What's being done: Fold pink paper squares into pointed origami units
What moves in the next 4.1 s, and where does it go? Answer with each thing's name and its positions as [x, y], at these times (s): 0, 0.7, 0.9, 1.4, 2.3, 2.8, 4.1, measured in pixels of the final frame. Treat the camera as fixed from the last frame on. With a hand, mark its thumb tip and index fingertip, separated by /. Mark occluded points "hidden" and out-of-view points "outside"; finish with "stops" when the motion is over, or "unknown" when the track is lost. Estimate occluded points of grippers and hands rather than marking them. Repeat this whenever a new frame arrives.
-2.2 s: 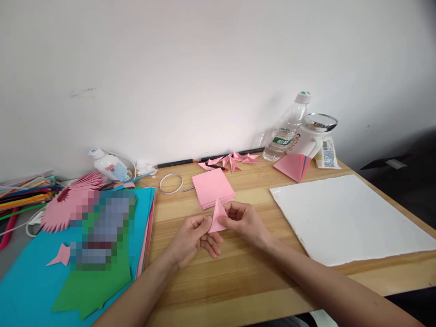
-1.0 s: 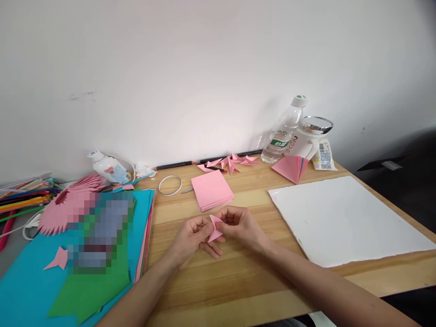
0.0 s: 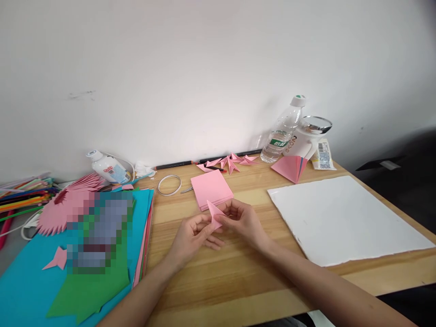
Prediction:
left hand: [219, 224]/[219, 223] [218, 222]/[216, 224] [217, 220]/[215, 222] [213, 218]/[214, 220] [213, 218]/[212, 223] stops
right hand: [216, 215]/[221, 216] [216, 220]/[212, 219] [217, 214]/[214, 211] [218, 212]/[215, 213] [216, 216]/[215, 216] [214, 218]/[213, 221] [214, 219]/[210, 216]

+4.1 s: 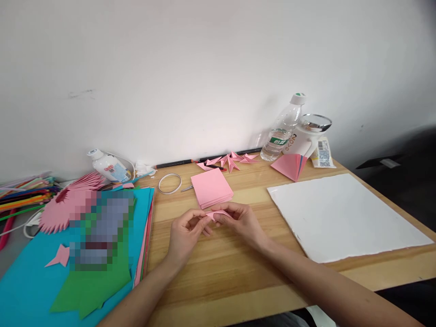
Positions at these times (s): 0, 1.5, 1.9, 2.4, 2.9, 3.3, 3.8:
pointed pink origami unit: [214, 215] [209, 221] [211, 217] [210, 217] [207, 224] [210, 224] [215, 216]
left hand: [212, 218]/[209, 219] [209, 221]/[211, 221] [213, 221]/[212, 221] [204, 212]/[205, 216] [210, 217]/[209, 220] [211, 221]/[212, 222] [215, 226]/[216, 219]
right hand: [214, 217]/[210, 214] [212, 219]/[212, 226] [215, 220]/[214, 223] [217, 221]/[213, 223] [217, 226]/[206, 226] [217, 223]/[210, 223] [215, 219]/[213, 217]

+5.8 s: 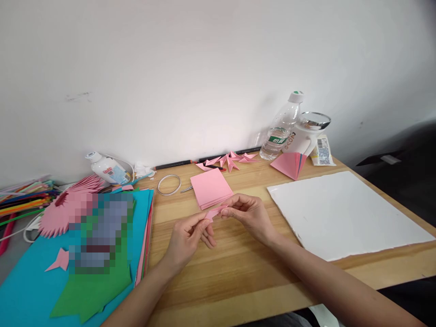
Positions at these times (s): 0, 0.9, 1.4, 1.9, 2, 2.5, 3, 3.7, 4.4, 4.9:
pointed pink origami unit: [213, 213] [221, 218] [215, 224] [212, 216] [211, 214] [211, 216] [227, 185] hidden hidden hidden
left hand: [213, 221]/[214, 234] [218, 226]/[216, 242] [219, 227]/[214, 240] [214, 221]/[211, 231] [213, 220]/[210, 228] [210, 220]/[210, 227] [199, 208]/[201, 206] [199, 216]/[201, 197] [196, 212]/[200, 198] [195, 212]/[199, 192]
right hand: [221, 213]/[224, 210] [215, 225]/[216, 219] [216, 219]/[213, 211] [219, 208]/[221, 213] [220, 207]/[220, 210] [222, 209]/[223, 209] [237, 185]/[240, 189] [227, 204]/[222, 182] [232, 203]/[220, 187] [227, 209]/[210, 202]

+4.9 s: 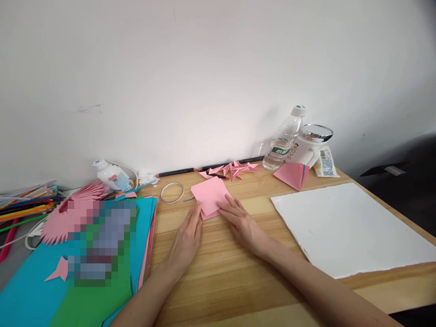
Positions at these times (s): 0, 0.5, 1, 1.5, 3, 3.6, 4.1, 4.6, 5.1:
pink paper square: [211, 195] [213, 197] [215, 202] [208, 223] [212, 232] stops
left hand: [199, 221]/[203, 202] [199, 217]/[195, 202] [207, 220]/[197, 200] [216, 226]/[215, 220] [205, 224]/[205, 230] [205, 224]/[206, 229] [204, 223]/[206, 221] stops
right hand: [231, 219]/[214, 212] [238, 210]/[224, 196] [232, 211]/[227, 203] [220, 230]/[216, 212] [219, 232]/[222, 236] [220, 233]/[221, 236] [221, 227]/[221, 229] [221, 225]/[230, 234] [221, 226]/[224, 231]

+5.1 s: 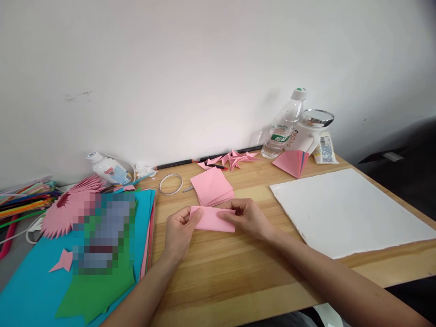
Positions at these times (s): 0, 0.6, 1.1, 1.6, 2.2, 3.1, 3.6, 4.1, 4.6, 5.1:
pink paper square: [213, 219] [213, 219] [219, 244] [217, 231] [217, 219] [218, 224] [220, 226] [220, 226] [213, 216] [210, 213]
left hand: [205, 214]/[206, 211] [204, 212]/[206, 211] [216, 235]/[218, 240] [215, 223]/[211, 231] [213, 220]/[208, 230] [214, 222]/[208, 230] [215, 223]/[209, 231] [216, 224]/[209, 232] [208, 215]/[203, 225] [204, 213]/[200, 222]
right hand: [219, 215]/[222, 219] [219, 215]/[220, 219] [224, 235]/[230, 238] [221, 214]/[230, 219] [218, 226]/[213, 218] [222, 216]/[219, 212] [224, 215]/[230, 215] [227, 206]/[233, 213] [218, 224]/[215, 231] [215, 222]/[219, 232]

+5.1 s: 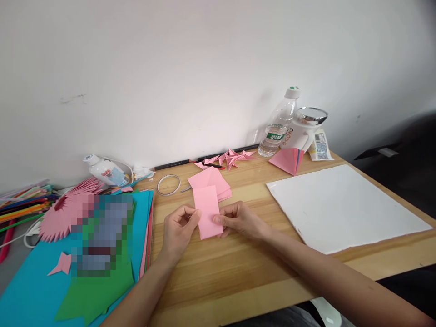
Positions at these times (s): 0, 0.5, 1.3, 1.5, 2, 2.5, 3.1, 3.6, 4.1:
pink paper square: [208, 213] [207, 210] [208, 225] [207, 225] [216, 215] [218, 206] [214, 204] [209, 216] [215, 215]
left hand: [201, 213]/[198, 221] [203, 211]/[199, 220] [205, 215]/[205, 220] [203, 214]/[203, 218] [195, 211]/[196, 212] [210, 222]/[208, 196] [213, 220]/[209, 201] [208, 217]/[209, 219] [213, 231]/[218, 208]
right hand: [212, 221]/[217, 231] [213, 212]/[218, 221] [226, 212]/[227, 216] [222, 204]/[221, 207] [222, 203]/[224, 209] [224, 197]/[223, 199] [219, 221]/[211, 200] [217, 212]/[223, 221] [220, 206]/[217, 192]

